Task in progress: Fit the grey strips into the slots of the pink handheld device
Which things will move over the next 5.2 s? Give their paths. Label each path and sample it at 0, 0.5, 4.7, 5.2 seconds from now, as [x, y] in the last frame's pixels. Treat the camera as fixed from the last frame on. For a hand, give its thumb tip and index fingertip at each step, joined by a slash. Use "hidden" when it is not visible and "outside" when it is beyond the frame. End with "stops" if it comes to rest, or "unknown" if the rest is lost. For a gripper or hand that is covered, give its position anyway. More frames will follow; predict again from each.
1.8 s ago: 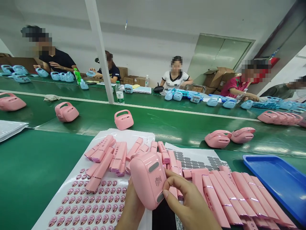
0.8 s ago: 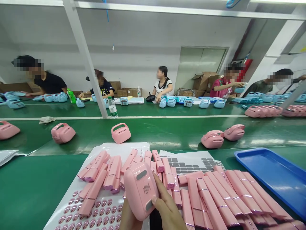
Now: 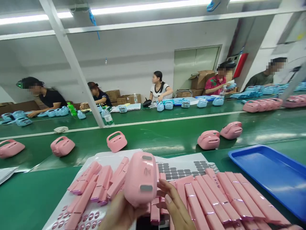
pink handheld device: [141, 179] [159, 140] [139, 146] [139, 146]
pink handheld device: [117, 142] [117, 142] [147, 208] [143, 205]
grey strip: hidden hidden [129, 206] [126, 197]
left hand: [140, 185]/[141, 180] [152, 136]/[154, 135] [127, 191]/[132, 187] unknown
right hand: [168, 192]/[158, 182] [194, 173]/[187, 173] [139, 199]/[140, 171] [134, 181]/[140, 167]

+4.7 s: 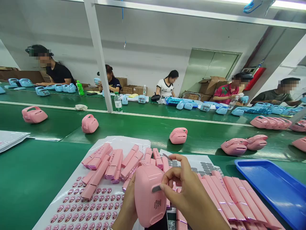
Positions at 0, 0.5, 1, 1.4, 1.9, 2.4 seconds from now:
pink handheld device: [150, 195] [146, 191] [142, 187] [139, 184] stops
grey strip: [156, 188] [150, 181] [145, 175] [141, 171] stops
grey strip: [166, 156] [164, 153] [153, 192] [148, 200] stops
right hand: [165, 184]/[166, 160] [161, 168]/[165, 156] [156, 188]/[159, 191] [152, 191]/[154, 199] [152, 189]/[154, 198] [152, 189]/[152, 198]

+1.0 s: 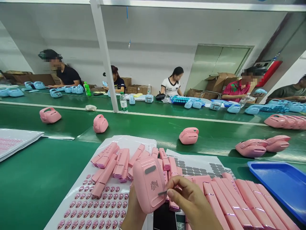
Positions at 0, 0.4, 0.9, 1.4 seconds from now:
grey strip: [153, 175] [149, 171] stops
grey strip: [163, 193] [157, 202] [158, 200] [156, 199]
right hand: [166, 189]/[168, 193] [161, 193]/[164, 200] [162, 190]/[163, 200] [161, 190]/[161, 199]

